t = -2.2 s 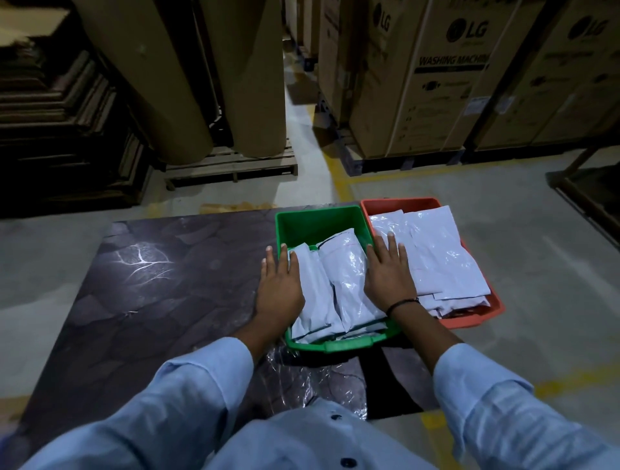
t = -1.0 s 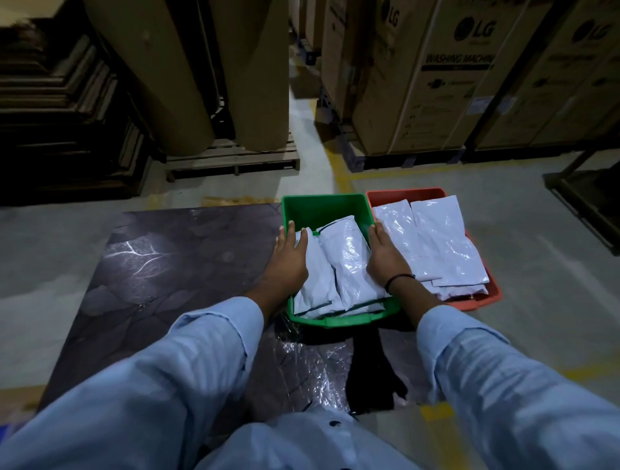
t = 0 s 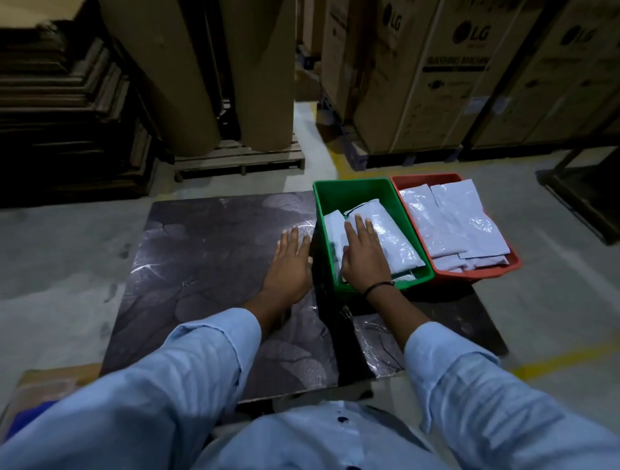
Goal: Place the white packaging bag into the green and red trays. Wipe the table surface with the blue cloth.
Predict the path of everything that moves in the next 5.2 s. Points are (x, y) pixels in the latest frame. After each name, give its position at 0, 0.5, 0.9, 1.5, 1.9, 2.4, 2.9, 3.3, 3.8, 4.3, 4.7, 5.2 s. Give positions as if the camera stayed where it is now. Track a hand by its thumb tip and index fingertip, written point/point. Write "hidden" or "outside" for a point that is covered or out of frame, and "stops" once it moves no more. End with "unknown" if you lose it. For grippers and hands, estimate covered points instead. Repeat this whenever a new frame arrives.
blue cloth: (31, 419) (31, 419) (31, 419) (31, 419) (31, 419) (31, 469) outside (98, 343) (243, 330) (256, 340) (241, 356) (205, 342)
left hand: (307, 258)/(304, 234) (271, 313)/(253, 286) (155, 455)/(124, 431) outside outside outside outside (78, 367)/(54, 329) (224, 338)/(214, 308) (249, 342)/(240, 323) (212, 350)/(206, 323) (168, 347)/(178, 314)
right hand: (348, 251)/(349, 223) (319, 298)/(312, 265) (227, 397)/(210, 360) (52, 460)/(45, 422) (12, 455)/(20, 419) (26, 437)/(14, 428) (6, 401)/outside (107, 331)/(83, 323) (235, 361)/(232, 327) (267, 364)/(252, 327) (235, 344)/(230, 325) (195, 335)/(201, 314)

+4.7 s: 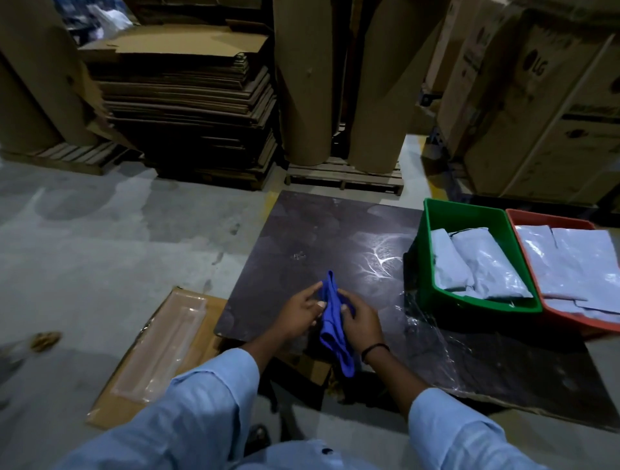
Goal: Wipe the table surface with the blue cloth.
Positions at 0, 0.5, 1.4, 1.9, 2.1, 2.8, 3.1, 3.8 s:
blue cloth: (334, 322) (302, 299) (292, 301) (307, 307) (320, 260) (263, 257) (276, 246) (331, 263)
left hand: (318, 305)/(316, 284) (285, 293)/(296, 272) (258, 305)/(262, 289) (275, 306)/(269, 281) stops
right hand: (337, 305)/(336, 290) (305, 291)/(312, 276) (275, 296)/(293, 279) (305, 315)/(297, 292) (318, 264)/(318, 247) (274, 258)/(262, 247) (281, 253)/(274, 240) (316, 276)/(318, 256)

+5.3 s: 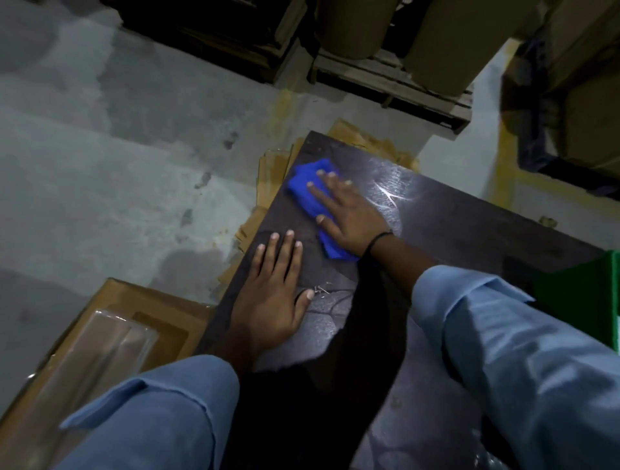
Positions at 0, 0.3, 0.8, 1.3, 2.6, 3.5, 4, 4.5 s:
blue cloth: (323, 206) (304, 202) (415, 209) (401, 253) (424, 229) (462, 257) (484, 234) (484, 251)
left hand: (309, 288)/(294, 243) (306, 286)/(293, 242) (308, 287)/(294, 243) (309, 290)/(295, 246) (408, 305)/(399, 256) stops
right hand: (321, 213)/(319, 182) (310, 206)/(307, 175) (402, 199)/(416, 178) (382, 264)/(400, 242) (419, 239)/(420, 211) (447, 263)/(473, 243) (475, 232)/(497, 213) (480, 238)/(487, 235)

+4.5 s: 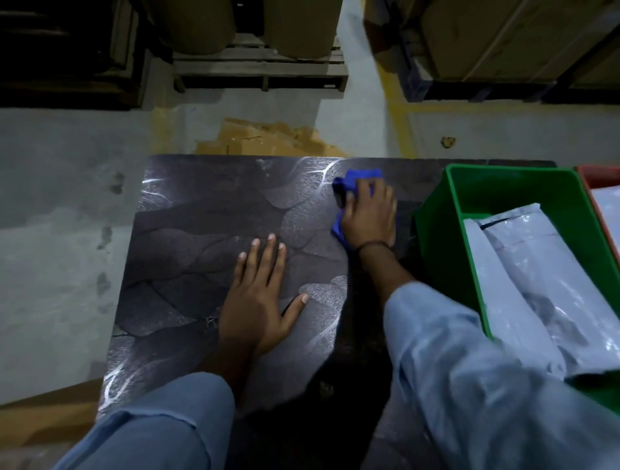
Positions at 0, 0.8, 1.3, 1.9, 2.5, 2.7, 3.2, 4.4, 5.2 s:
blue cloth: (360, 206) (357, 210) (362, 237) (374, 237) (366, 440) (403, 444) (392, 408) outside (546, 441)
left hand: (302, 291)/(278, 246) (302, 291)/(276, 246) (302, 291)/(277, 246) (302, 292)/(276, 247) (311, 383)/(283, 335) (324, 452)/(295, 399) (316, 445)/(295, 395) (394, 453)/(358, 396) (491, 444)/(451, 393)
right hand: (351, 197)/(359, 190) (357, 194)/(363, 193) (346, 233)/(360, 208) (353, 233)/(374, 210) (342, 442)/(353, 394) (384, 454)/(389, 401) (370, 432)/(360, 391) outside/(513, 442) (560, 453)/(554, 404)

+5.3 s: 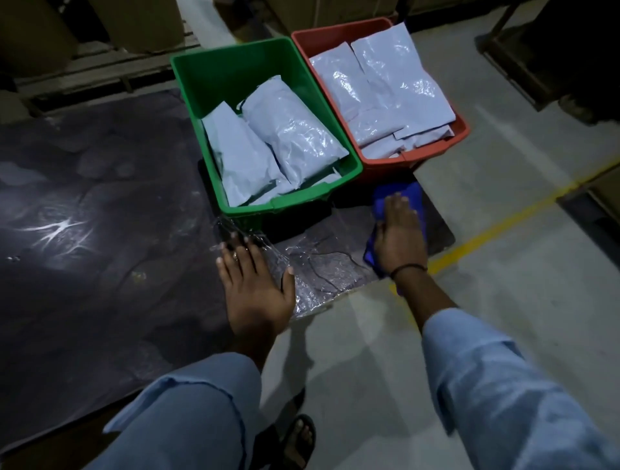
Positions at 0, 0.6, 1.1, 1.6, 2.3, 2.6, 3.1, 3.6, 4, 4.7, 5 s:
blue cloth: (396, 226) (367, 243) (401, 234) (235, 321) (173, 198) (167, 141) (169, 104) (128, 230) (147, 117) (106, 220) (130, 356)
left hand: (285, 268)/(245, 242) (285, 268)/(244, 242) (286, 268)/(244, 244) (175, 309)/(154, 280) (86, 227)/(47, 200) (86, 227)/(44, 199) (84, 225)/(44, 198) (75, 230)/(50, 201) (77, 230)/(46, 200) (67, 269)/(44, 242) (8, 343)/outside
right hand: (385, 225)/(394, 203) (355, 254)/(358, 223) (381, 228)/(394, 205) (216, 327)/(213, 293) (150, 198)/(161, 172) (148, 144)/(157, 121) (147, 107)/(162, 86) (110, 243)/(110, 213) (131, 123)/(136, 102) (100, 245)/(84, 221) (128, 372)/(94, 351)

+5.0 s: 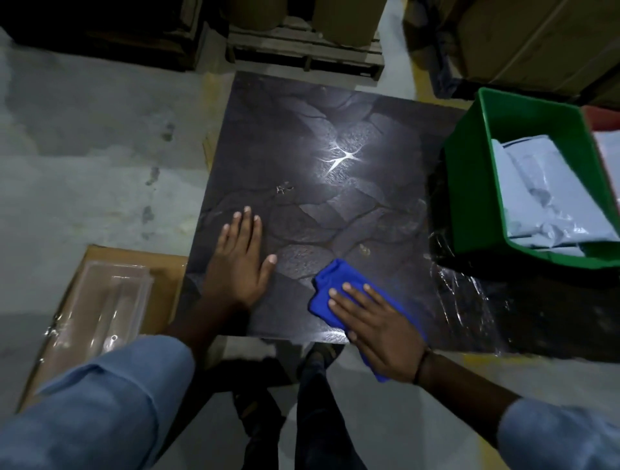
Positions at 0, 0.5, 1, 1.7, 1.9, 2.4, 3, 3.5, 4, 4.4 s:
blue cloth: (362, 315) (318, 189) (299, 112) (300, 247) (292, 197) (258, 95) (269, 205) (332, 184) (293, 96) (259, 157)
left hand: (269, 255)/(253, 221) (271, 244)/(252, 209) (271, 243)/(252, 207) (263, 256)/(245, 221) (264, 254)/(245, 218) (259, 253)/(241, 219) (259, 259)/(236, 222) (251, 267)/(219, 234) stops
right hand: (353, 327)/(335, 297) (308, 191)/(297, 169) (287, 123)/(282, 103) (283, 255)/(273, 224) (274, 200)/(266, 174) (243, 105)/(240, 85) (257, 221)/(246, 192) (313, 186)/(315, 162) (275, 105)/(277, 85) (246, 172)/(237, 148)

